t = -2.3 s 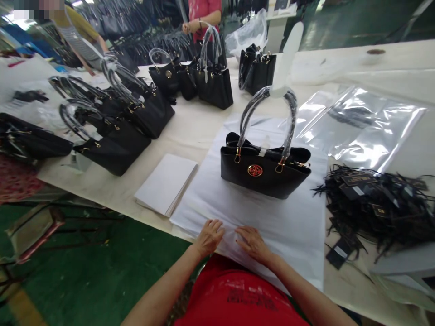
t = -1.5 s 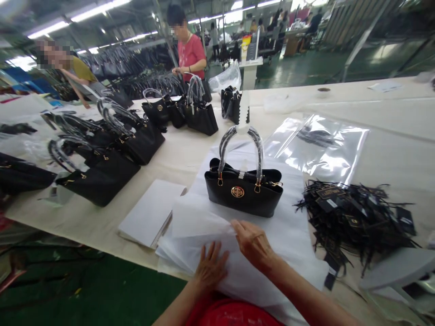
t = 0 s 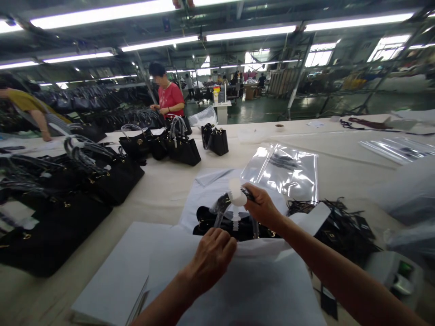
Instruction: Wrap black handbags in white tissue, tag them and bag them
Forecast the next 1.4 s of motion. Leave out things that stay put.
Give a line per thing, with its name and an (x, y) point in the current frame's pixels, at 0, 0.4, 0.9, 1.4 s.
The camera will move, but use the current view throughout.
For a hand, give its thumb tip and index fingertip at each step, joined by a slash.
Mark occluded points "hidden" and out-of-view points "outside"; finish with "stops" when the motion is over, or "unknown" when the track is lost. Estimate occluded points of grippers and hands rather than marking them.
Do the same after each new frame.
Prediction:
black handbag with gold emblem: (235, 226) (226, 234) stops
white tissue sheet: (231, 276) (234, 268) (221, 250) (212, 240)
left hand: (234, 244)/(235, 248) (236, 230)/(242, 232) (248, 258)/(260, 245) (243, 231)/(250, 215)
right hand: (240, 198)/(242, 200) (247, 216)/(249, 198) (251, 226)/(246, 222) (245, 199)/(253, 184)

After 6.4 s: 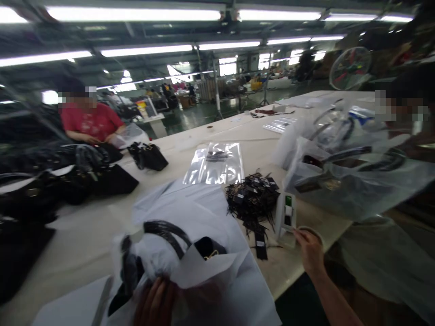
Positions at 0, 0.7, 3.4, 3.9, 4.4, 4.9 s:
black handbag with gold emblem: (170, 274) (170, 274) (152, 247) (161, 241) (166, 230) (166, 230)
white tissue sheet: (187, 276) (161, 301) (166, 243) (171, 231) stops
black hang tag with string: hidden hidden hidden (258, 234) (252, 230) (212, 248)
left hand: (163, 307)/(174, 289) (158, 313)/(171, 288) (115, 207)/(112, 219) (137, 205)/(120, 188) (169, 226)/(167, 213) (226, 254)/(227, 261)
right hand: (291, 231)/(291, 233) (233, 306)/(238, 300) (183, 277)/(182, 266) (263, 235)/(265, 237) (253, 224)/(256, 229) (219, 243)/(224, 250)

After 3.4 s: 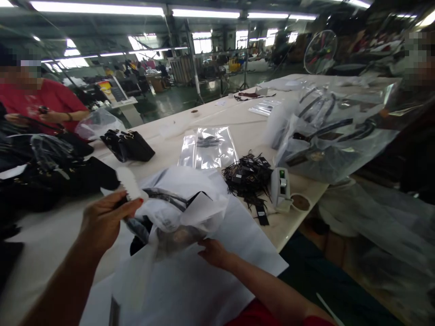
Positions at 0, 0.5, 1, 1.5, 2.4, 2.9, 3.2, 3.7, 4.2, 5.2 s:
black handbag with gold emblem: (170, 231) (172, 227) (177, 216) stops
white tissue sheet: (180, 226) (184, 216) stops
black hang tag with string: hidden (260, 207) (260, 203) (230, 222) (195, 252) (170, 238) (166, 239) (170, 232) (177, 252) (167, 247)
left hand: (135, 191)/(128, 206) (146, 193)/(122, 177) (190, 207)/(187, 194) (245, 224)/(246, 230) (170, 245)/(170, 240) (162, 246)/(161, 232) (131, 229)/(137, 218) (139, 229)/(139, 231) (138, 234)/(142, 238) (148, 263)/(147, 263)
right hand: (201, 254)/(197, 245) (265, 207)/(266, 209) (262, 196)/(263, 202) (239, 215)/(241, 221) (180, 250)/(189, 260) (155, 214)/(163, 218) (144, 220)/(152, 221) (153, 224)/(158, 221) (158, 231)/(153, 231) (162, 257)/(158, 252)

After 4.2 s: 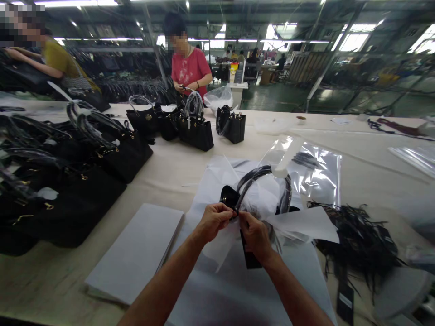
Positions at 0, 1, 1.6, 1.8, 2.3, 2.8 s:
black hang tag with string: (251, 254) (248, 243) (242, 215) (242, 215) (219, 238) (238, 267)
left hand: (235, 213)/(232, 215) (233, 245)/(229, 242) (238, 253)/(241, 234) (231, 231)/(235, 227) (212, 252)/(212, 248) (237, 305)/(240, 301)
right hand: (241, 218)/(234, 213) (245, 251)/(237, 239) (240, 225)/(235, 241) (232, 239)/(232, 242) (244, 225)/(245, 230) (249, 225)/(246, 226)

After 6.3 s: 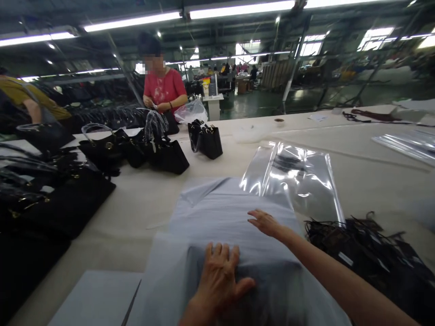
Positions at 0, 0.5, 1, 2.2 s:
black handbag with gold emblem: (241, 285) (241, 285) (241, 285) (211, 279)
white tissue sheet: (235, 285) (235, 285) (235, 285) (225, 314)
right hand: (249, 219)/(247, 215) (242, 191)/(245, 185) (244, 192)/(242, 188) outside

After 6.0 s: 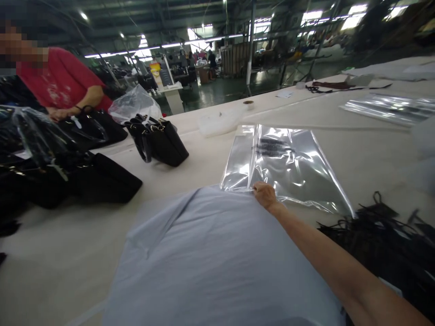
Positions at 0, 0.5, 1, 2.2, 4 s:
clear plastic bag: (285, 168) (288, 168) (283, 176) (211, 244) (217, 281)
right hand: (254, 190)/(251, 192) (252, 194)/(257, 194) (237, 199)/(241, 204) (288, 266)/(286, 262) outside

